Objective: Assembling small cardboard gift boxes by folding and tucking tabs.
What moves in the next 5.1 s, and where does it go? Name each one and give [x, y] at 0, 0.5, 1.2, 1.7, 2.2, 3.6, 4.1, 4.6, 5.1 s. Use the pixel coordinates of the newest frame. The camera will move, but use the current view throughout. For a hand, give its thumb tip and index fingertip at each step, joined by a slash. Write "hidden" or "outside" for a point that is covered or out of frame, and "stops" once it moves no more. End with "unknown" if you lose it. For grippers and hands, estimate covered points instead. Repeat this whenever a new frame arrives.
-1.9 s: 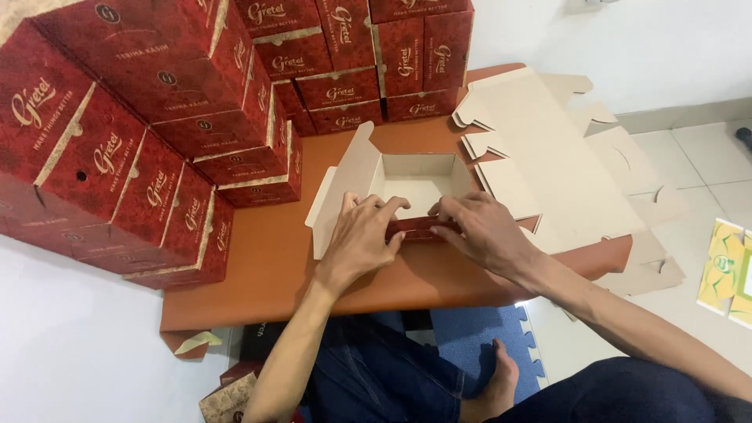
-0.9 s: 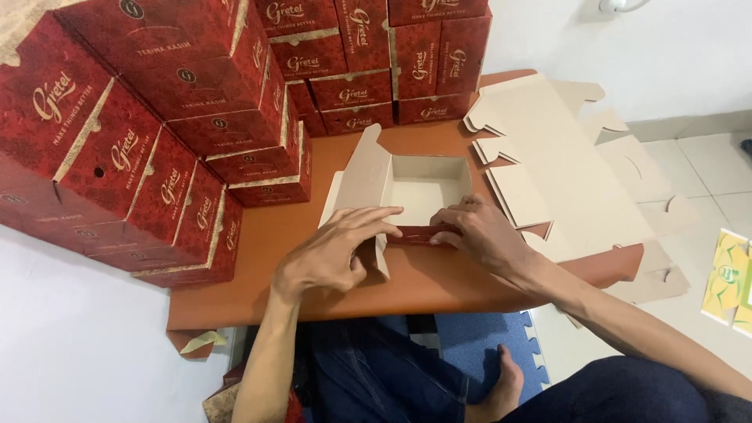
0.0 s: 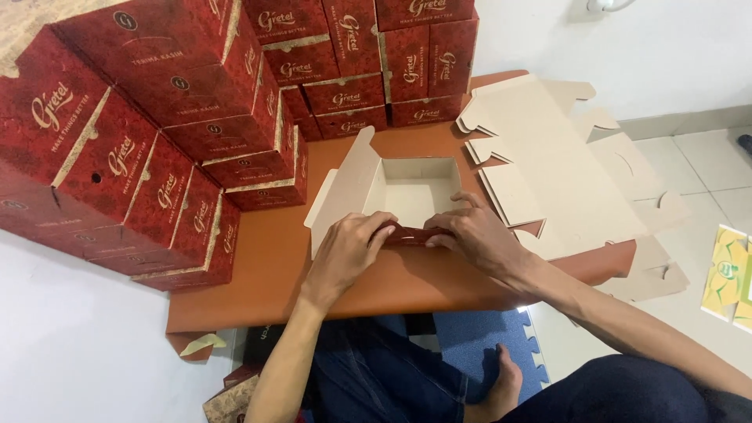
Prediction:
red gift box with tan patterned lid: [408, 204] [410, 205] [416, 213] [417, 217] [407, 202] [411, 211] [413, 211] [409, 209] [407, 207]
left hand: [390, 232]/[395, 222] [401, 234]/[399, 231] [390, 238]/[389, 245] [331, 183]/[320, 161] [339, 174]/[328, 165] [366, 206]/[360, 170] [354, 204]/[359, 172] [362, 232]/[362, 190] [367, 241]/[380, 207]
right hand: [430, 242]/[433, 235] [430, 244]/[434, 236] [449, 206]/[444, 182] [465, 162]/[475, 128] [470, 146]/[476, 114] [458, 196]/[436, 169] [454, 200]/[429, 166] [453, 204]/[432, 173] [457, 218]/[428, 182]

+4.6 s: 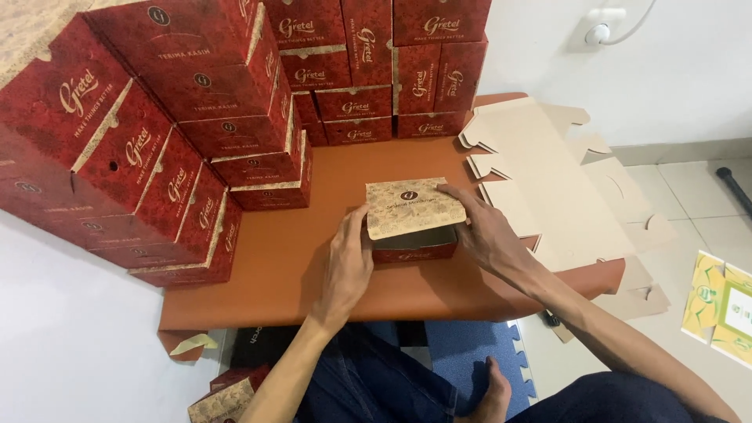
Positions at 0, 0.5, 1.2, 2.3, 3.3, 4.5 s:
red gift box with tan patterned lid: [414, 220] [412, 218] [409, 215] [406, 220] [391, 224] [262, 229]
left hand: [367, 240]/[369, 199] [372, 250]/[386, 216] [381, 242]/[391, 221] [375, 242]/[388, 224] [386, 271]/[382, 247] [314, 282]/[293, 265]
right hand: [457, 218]/[437, 186] [460, 231]/[434, 195] [441, 231]/[427, 205] [438, 242]/[420, 224] [443, 235]/[423, 227] [424, 186]/[410, 169]

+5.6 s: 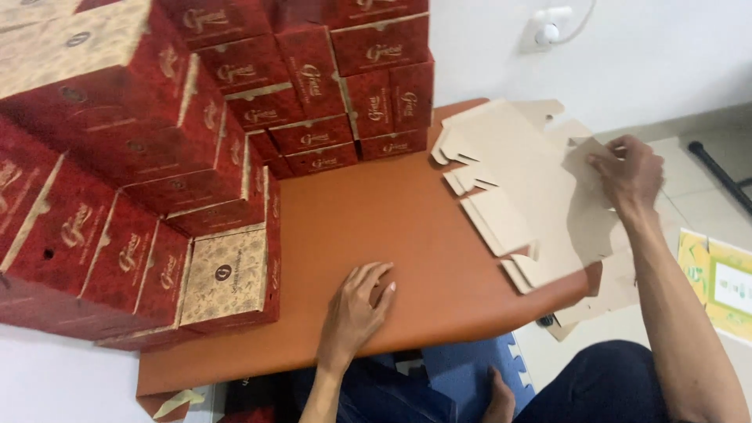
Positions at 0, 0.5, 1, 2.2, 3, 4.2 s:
flat die-cut cardboard box blank: [535, 188] [567, 159] [509, 210] [366, 248] [363, 242] [366, 239]
left hand: [391, 288]/[388, 267] [379, 288]/[368, 254] [380, 313]/[373, 299] [336, 267]/[298, 236] [355, 324]/[307, 299] [375, 319]/[358, 291]
right hand: [590, 161]/[607, 149] [637, 102]/[633, 113] [412, 331]/[444, 250] [435, 300]/[433, 260] [418, 307]/[398, 273] [403, 315]/[395, 278]

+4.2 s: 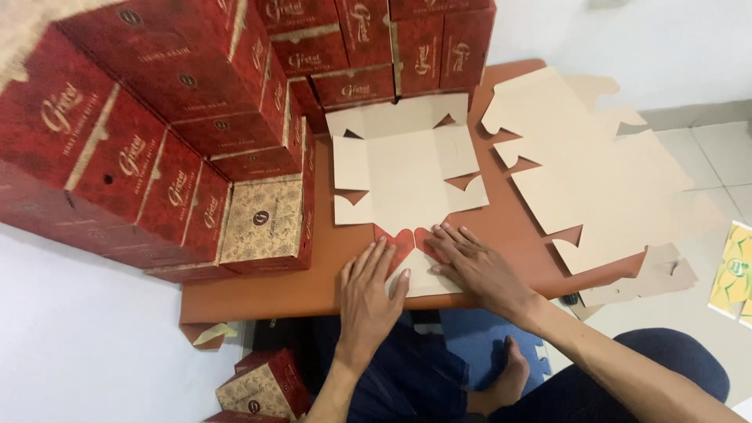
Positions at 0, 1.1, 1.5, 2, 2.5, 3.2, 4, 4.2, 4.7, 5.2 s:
flat die-cut cardboard box blank: [407, 194] [410, 194] [407, 193] [408, 194] [412, 201] [412, 199] [413, 201] [413, 201] [412, 204] [413, 212]
left hand: [407, 274]/[392, 246] [411, 279]/[398, 265] [410, 277]/[396, 266] [411, 285]/[407, 261] [418, 294]/[417, 278] [426, 253]/[399, 217] [412, 247]/[397, 209] [406, 247]/[394, 202] [399, 247]/[374, 223] [410, 284]/[401, 256]
right hand: [434, 273]/[430, 237] [435, 282]/[438, 258] [427, 278]/[432, 254] [463, 220]/[480, 183] [447, 228]/[436, 202] [444, 237]/[431, 213] [441, 237]/[431, 214] [441, 239]/[420, 220] [453, 229]/[475, 200] [489, 341]/[442, 247]

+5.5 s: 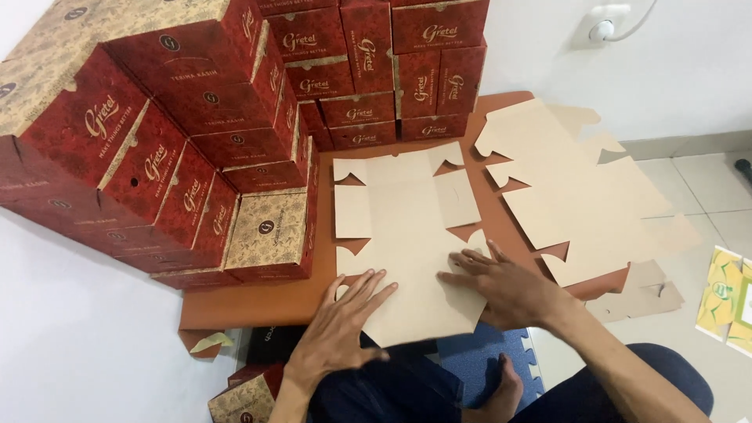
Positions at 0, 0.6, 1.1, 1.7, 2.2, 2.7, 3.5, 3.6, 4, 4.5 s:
flat die-cut cardboard box blank: [407, 241] [414, 240] [402, 235] [402, 235] [403, 234] [405, 240] [405, 245] [403, 251] [402, 248] [423, 275]
left hand: [387, 363]/[395, 284] [371, 271]/[354, 248] [368, 249]/[366, 234] [398, 272]/[387, 242] [391, 267]/[361, 223] [389, 263]/[346, 203] [347, 290]/[376, 261] [360, 296]/[385, 271] [415, 296]/[409, 260] [396, 319]/[401, 298]
right hand: [486, 308]/[440, 276] [471, 236]/[476, 194] [441, 249]/[444, 221] [426, 264]/[421, 238] [445, 242]/[444, 202] [441, 231]/[461, 211] [452, 266]/[419, 259] [450, 270]/[418, 267] [426, 275]/[418, 256] [467, 256]/[422, 241]

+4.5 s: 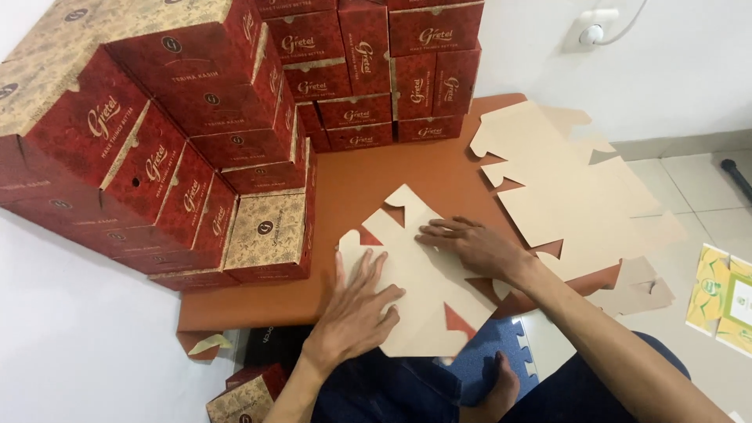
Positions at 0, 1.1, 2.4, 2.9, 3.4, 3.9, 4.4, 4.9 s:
flat die-cut cardboard box blank: [421, 270] [405, 234] [401, 226] stops
left hand: [395, 314]/[399, 293] [395, 289]/[388, 255] [397, 308]/[384, 268] [376, 246]/[377, 226] [355, 213]/[345, 196] [422, 269]/[400, 240] [389, 264]/[376, 223] [371, 260]/[356, 242]
right hand: [465, 252]/[420, 236] [438, 257]/[446, 246] [444, 227]/[446, 200] [426, 256]/[413, 233] [421, 261]/[413, 238] [420, 260]/[409, 237] [424, 262]/[407, 238] [445, 247]/[445, 233]

